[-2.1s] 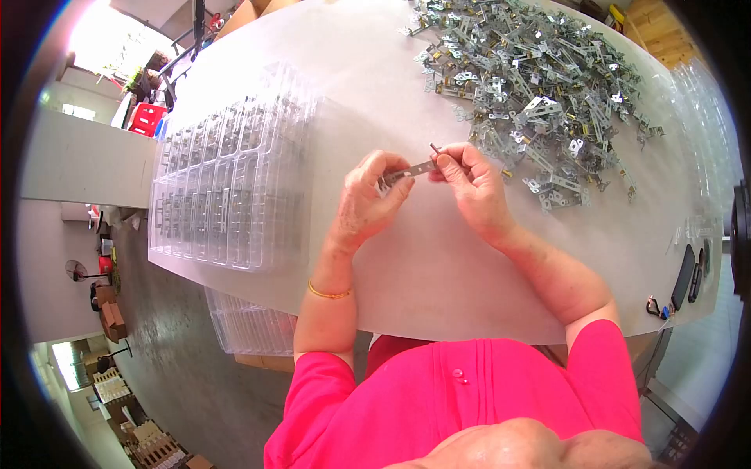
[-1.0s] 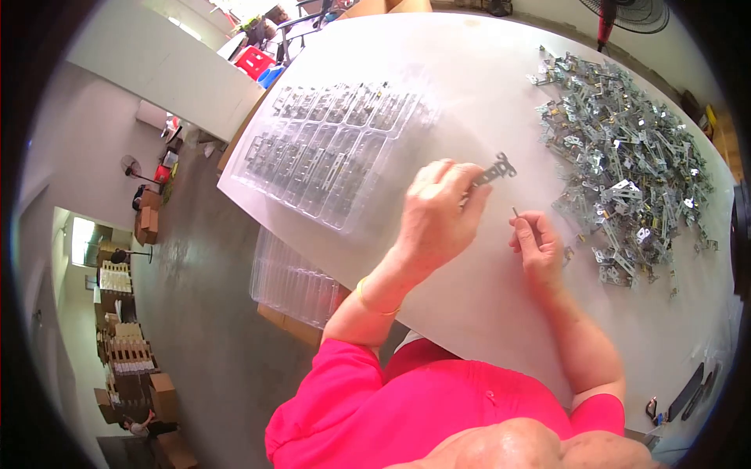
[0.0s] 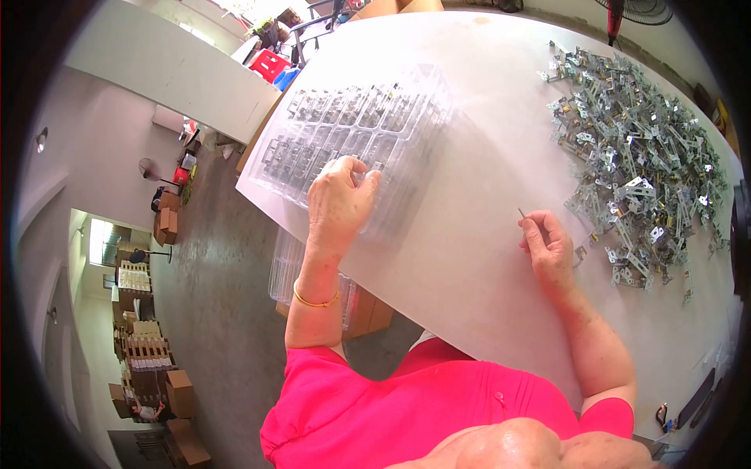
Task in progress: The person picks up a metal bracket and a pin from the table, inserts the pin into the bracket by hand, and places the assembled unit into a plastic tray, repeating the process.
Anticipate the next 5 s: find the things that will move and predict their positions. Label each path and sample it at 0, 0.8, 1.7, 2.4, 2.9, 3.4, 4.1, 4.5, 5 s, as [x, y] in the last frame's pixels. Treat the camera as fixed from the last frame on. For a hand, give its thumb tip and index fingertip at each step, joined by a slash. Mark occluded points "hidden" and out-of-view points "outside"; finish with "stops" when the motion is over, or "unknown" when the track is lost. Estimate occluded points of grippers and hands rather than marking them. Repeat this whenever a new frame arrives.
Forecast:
silver metal bracket: [365, 166] [386, 186] stops
thin metal pin: [522, 213] hidden hidden [467, 289] stops
silver metal bracket: hidden [598, 249] [593, 237] [589, 212] [605, 208] [580, 218] [581, 229] [575, 230] [563, 219]
left hand: [373, 175]/[361, 176] [560, 226]/[555, 222] [577, 232]/[568, 232] [569, 204]/[567, 206] [567, 208]/[569, 208] [557, 224]/[563, 219] [559, 230]/[567, 222] [551, 231]/[559, 222] [543, 224]/[546, 214]
right hand: [524, 222]/[524, 225] [478, 288]/[480, 284] [477, 291]/[471, 287] [478, 291]/[482, 288] [478, 290]/[478, 283] [481, 291]/[473, 289] stops

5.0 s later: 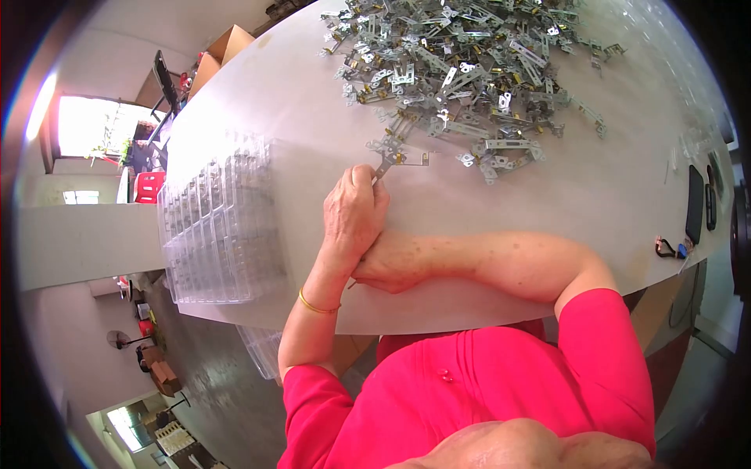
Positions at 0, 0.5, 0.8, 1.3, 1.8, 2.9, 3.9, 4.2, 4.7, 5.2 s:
thin metal pin: [352, 284] [349, 284] [349, 179] [354, 147] [350, 158] [358, 138] [349, 168] [350, 174] [350, 174] [346, 180]
silver metal bracket: [380, 171] [359, 162] [326, 151] [349, 184] [351, 191] [356, 170] [333, 190] stops
metal bracket with brass fitting: [408, 162] [382, 141] [349, 134] stops
left hand: [378, 185]/[372, 175] [364, 174]/[359, 173] [324, 180]/[326, 182] [343, 206]/[334, 200] [342, 212]/[337, 208] [364, 176]/[355, 160] [321, 180]/[338, 174] [326, 181]/[341, 176] [339, 184]/[347, 176] [344, 188]/[341, 174]
right hand: [363, 280]/[363, 280] [368, 281]/[367, 279] [356, 191]/[354, 187] [361, 153]/[359, 157] [360, 158]/[355, 166] [365, 144]/[362, 150] [360, 176]/[360, 177] [359, 181]/[362, 180] [358, 180]/[358, 168] [358, 181]/[354, 177]

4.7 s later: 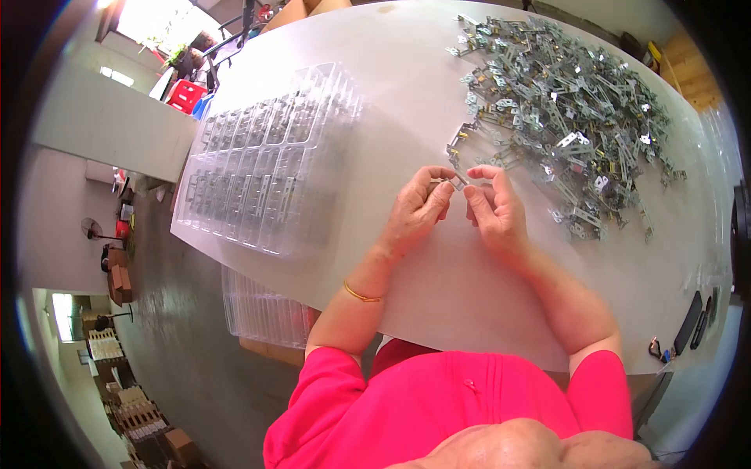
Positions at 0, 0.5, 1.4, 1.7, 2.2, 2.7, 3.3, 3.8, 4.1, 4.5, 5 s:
thin metal pin: [462, 179] [455, 183] [462, 177] [460, 178] [457, 180] [471, 171] [457, 189] [478, 165] [469, 173] [459, 181] [457, 183]
silver metal bracket: [446, 186] [440, 187] [434, 185] [436, 187] [457, 193] [464, 212] [433, 201] [447, 177] [435, 187] [442, 188] [445, 190]
left hand: [448, 183]/[453, 179] [450, 189]/[450, 174] [427, 172]/[446, 172] [430, 173]/[446, 175] [452, 187]/[452, 181] [466, 210]/[461, 207] [428, 175]/[444, 188] [432, 176]/[450, 157] [428, 172]/[448, 180] [439, 180]/[452, 196] [451, 191]/[458, 201]
right hand: [469, 189]/[471, 178] [466, 190]/[463, 184] [468, 187]/[465, 182] [466, 189]/[462, 182] [477, 186]/[462, 182] [470, 186]/[466, 189] [462, 202]/[464, 198] [487, 174]/[479, 176] [473, 184]/[471, 187] [468, 191]/[466, 192] [464, 194]/[468, 181]

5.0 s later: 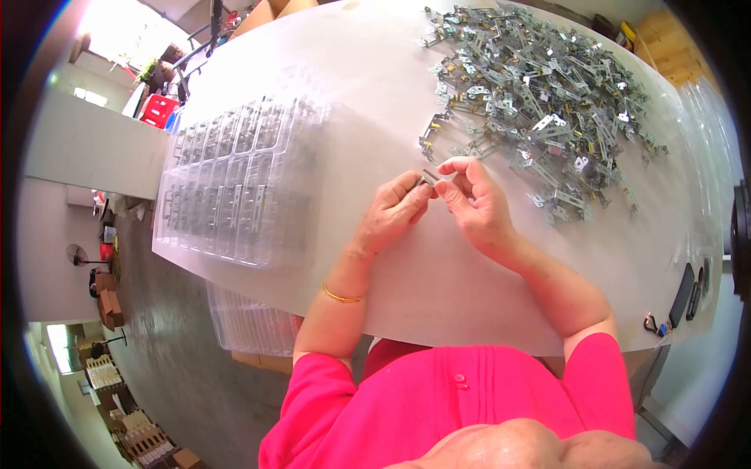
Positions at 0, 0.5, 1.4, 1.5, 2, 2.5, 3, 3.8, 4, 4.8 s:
silver metal bracket: [420, 184] [433, 187] [438, 182] [441, 179] [443, 173] [444, 174] [444, 175] [436, 171] stops
left hand: [426, 184]/[434, 194] [432, 193]/[426, 196] [441, 181]/[438, 192] [443, 182]/[441, 193] [448, 179]/[445, 187] [449, 177]/[446, 187] [446, 178]/[449, 185] [434, 172]/[439, 180] stops
right hand: [440, 186]/[443, 173] [440, 186]/[438, 183] [467, 159]/[464, 153] [464, 156]/[462, 152] [468, 161]/[464, 159] [474, 163]/[470, 164] [466, 163]/[462, 166] [465, 155]/[460, 154] [471, 155]/[468, 151] [477, 153]/[471, 152]

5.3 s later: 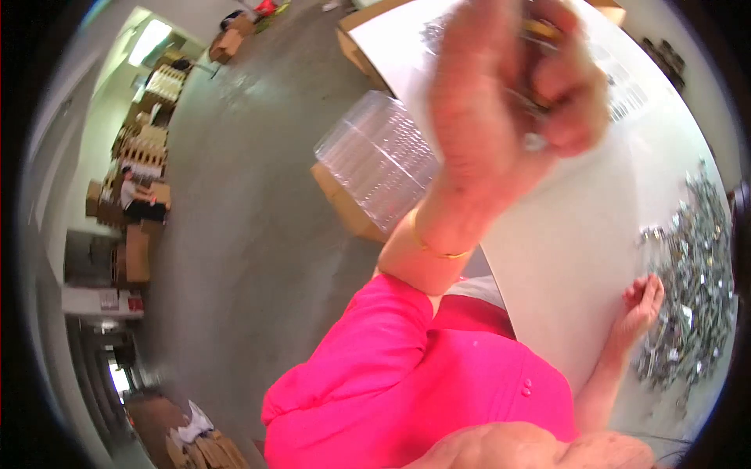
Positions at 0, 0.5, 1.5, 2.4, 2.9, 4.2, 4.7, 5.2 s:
thin metal pin: hidden hidden [622, 266] [620, 270] [630, 268] [645, 262] stops
silver metal bracket: [534, 70] [609, 231] [612, 260] [608, 279] [612, 275] [618, 269] [620, 265] [621, 260]
left hand: outside/[556, 29] [622, 200]/[623, 230] [616, 242]/[609, 265] [610, 269]/[599, 279] [614, 269]/[602, 269] [604, 270]/[606, 261] [609, 268]/[611, 251] [610, 256]/[612, 242]
right hand: [655, 281]/[650, 276] [652, 280]/[650, 276] [620, 276]/[620, 274] [621, 282]/[615, 274] [628, 278]/[623, 274] [642, 270]/[637, 265] stops

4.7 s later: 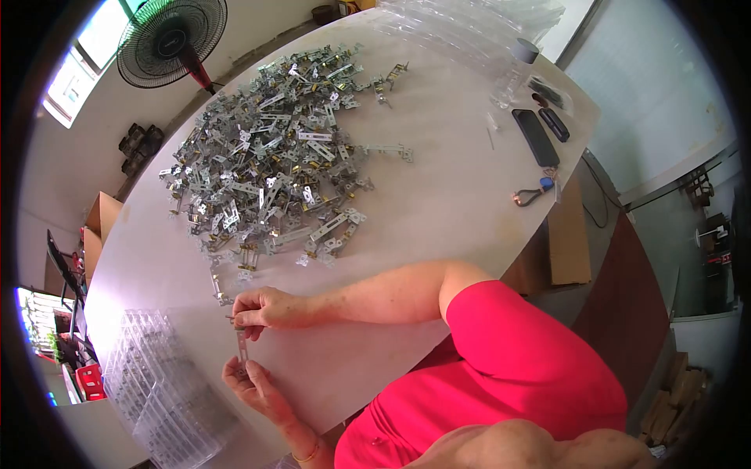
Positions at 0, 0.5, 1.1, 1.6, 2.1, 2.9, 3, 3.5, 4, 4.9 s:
silver metal bracket: [242, 348] [239, 348] [238, 344] [243, 346] [244, 338] [236, 350] [236, 350] [240, 352] [182, 384] [134, 357]
left hand: [249, 363]/[238, 357] [240, 365]/[231, 358] [244, 366]/[226, 358] [248, 361]/[228, 362] [260, 355]/[238, 356] [251, 358]/[230, 362] [251, 358]/[229, 361] [255, 356]/[238, 359] [202, 401]/[190, 399] [141, 358]/[138, 365]

